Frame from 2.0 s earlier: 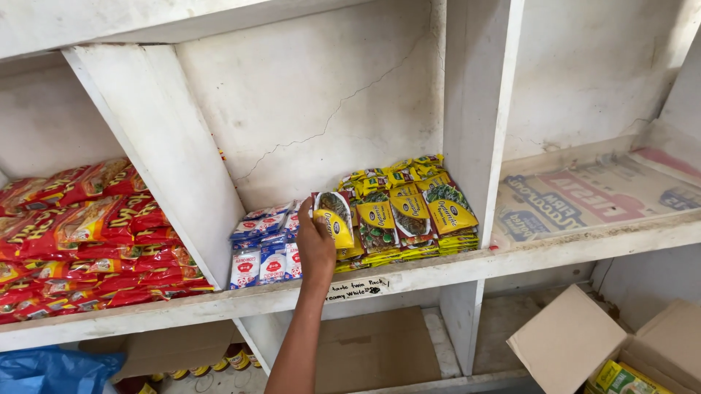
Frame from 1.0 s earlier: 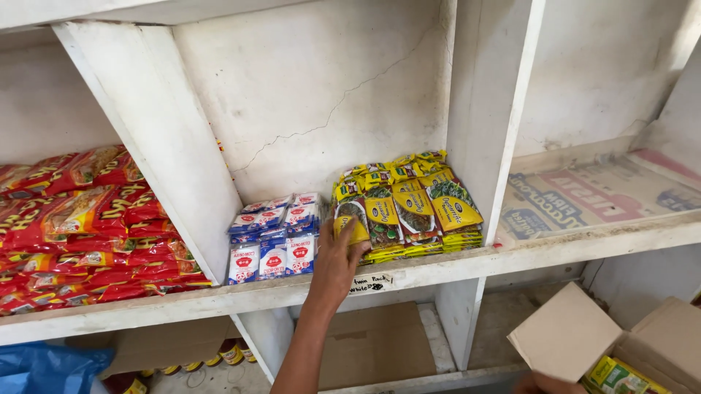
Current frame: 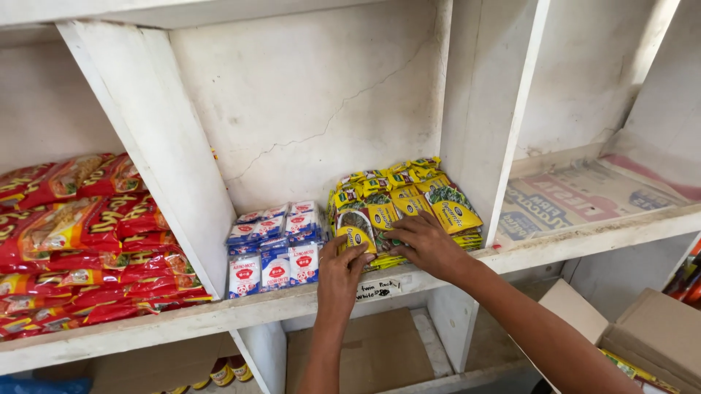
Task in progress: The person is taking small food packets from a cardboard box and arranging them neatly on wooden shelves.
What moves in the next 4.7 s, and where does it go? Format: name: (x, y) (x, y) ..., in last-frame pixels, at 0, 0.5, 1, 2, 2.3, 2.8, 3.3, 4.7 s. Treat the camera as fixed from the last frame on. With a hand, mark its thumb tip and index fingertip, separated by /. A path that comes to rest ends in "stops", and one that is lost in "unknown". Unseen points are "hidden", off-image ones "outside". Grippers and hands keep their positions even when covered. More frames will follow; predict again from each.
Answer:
small yellow seasoning packet: (346, 194) (346, 194) (346, 194) (344, 192) (345, 193) (346, 162) (390, 159) (355, 180)
left hand: (370, 257)/(364, 246) (373, 258)/(357, 241) (369, 258)/(354, 240) (339, 202)/(343, 191) (338, 207)/(342, 190) (347, 171)/(344, 159) (382, 162)/(384, 153) (348, 192)/(351, 184)
right hand: (393, 253)/(389, 235) (397, 256)/(393, 239) (426, 276)/(429, 264) (421, 280)/(424, 264) stops

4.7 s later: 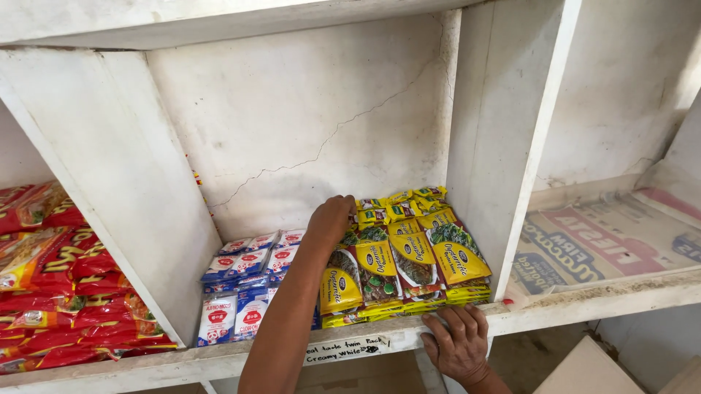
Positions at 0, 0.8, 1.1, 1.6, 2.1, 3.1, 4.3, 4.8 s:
left hand: (347, 220)/(350, 211) (338, 227)/(333, 218) (340, 233)/(333, 220) (348, 242)/(343, 231) (366, 306)/(348, 269) (374, 307)/(361, 280) (376, 310)/(362, 281) (351, 293)/(356, 280)
right hand: (423, 332)/(428, 314) (423, 332)/(427, 314) (423, 332)/(427, 314) (424, 329)/(428, 312) (418, 330)/(423, 313) (407, 295)/(395, 231) (408, 317)/(380, 245) (388, 317)/(366, 249)

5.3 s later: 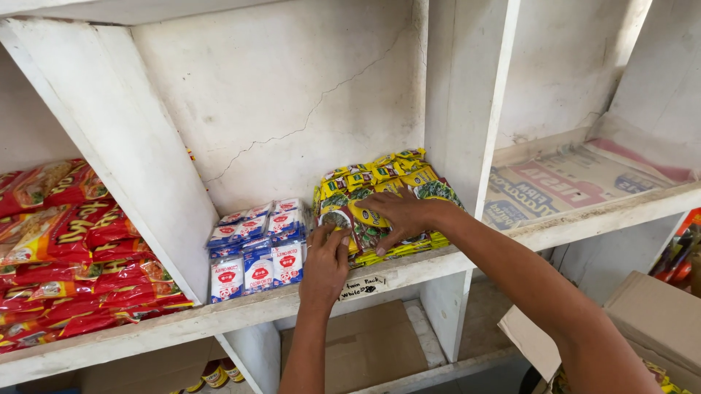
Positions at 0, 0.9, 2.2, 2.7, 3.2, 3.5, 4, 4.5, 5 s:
left hand: (345, 240)/(348, 230) (337, 239)/(339, 230) (305, 230)/(305, 214) (302, 230)/(302, 213) (303, 229)/(305, 214) (303, 229)/(304, 213) (304, 228)/(306, 211) (354, 255)/(336, 223) (358, 256)/(337, 222)
right hand: (380, 255)/(359, 204) (412, 206)/(395, 180) (448, 235)/(420, 200) (358, 250)/(347, 223) (341, 260)/(330, 237) (336, 206)/(335, 200) (350, 236)/(340, 227) (369, 263)/(355, 215) (370, 254)/(359, 221)

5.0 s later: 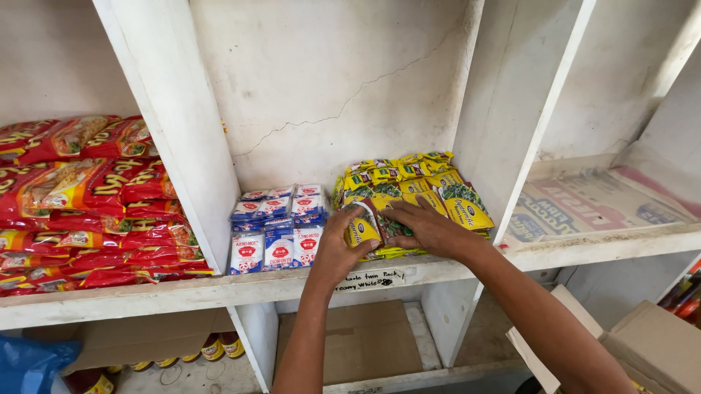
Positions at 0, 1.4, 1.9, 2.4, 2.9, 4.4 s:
left hand: (378, 245)/(361, 209) (370, 243)/(350, 201) (369, 238)/(351, 202) (368, 233)/(350, 202) (338, 214)/(339, 199) (374, 243)/(354, 201)
right hand: (391, 244)/(383, 211) (426, 259)/(446, 224) (424, 260)/(464, 226) (428, 262)/(467, 227) (430, 265)/(466, 228) (393, 238)/(393, 211)

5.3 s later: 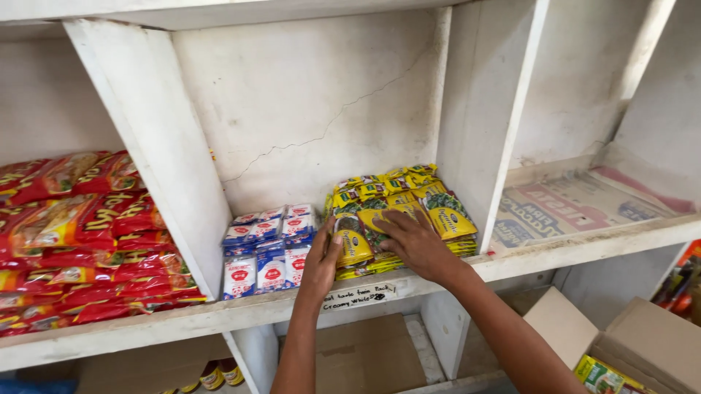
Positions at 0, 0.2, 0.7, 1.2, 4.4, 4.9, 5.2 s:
left hand: (343, 241)/(336, 220) (332, 234)/(330, 217) (361, 260)/(340, 220) (361, 263)/(340, 221) (352, 230)/(341, 218) (350, 229)/(344, 224) (345, 239)/(334, 224)
right hand: (383, 244)/(378, 220) (365, 261)/(358, 235) (366, 261)/(363, 231) (374, 257)/(371, 234) unknown

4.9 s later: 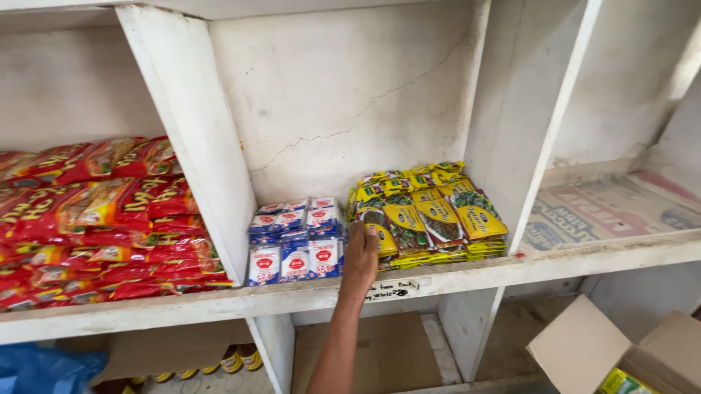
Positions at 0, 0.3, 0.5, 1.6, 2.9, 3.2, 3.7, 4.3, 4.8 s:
left hand: (371, 226)/(366, 221) (367, 235)/(356, 220) (399, 285)/(403, 269) outside (613, 375)/(603, 352) outside/(637, 387) outside outside outside

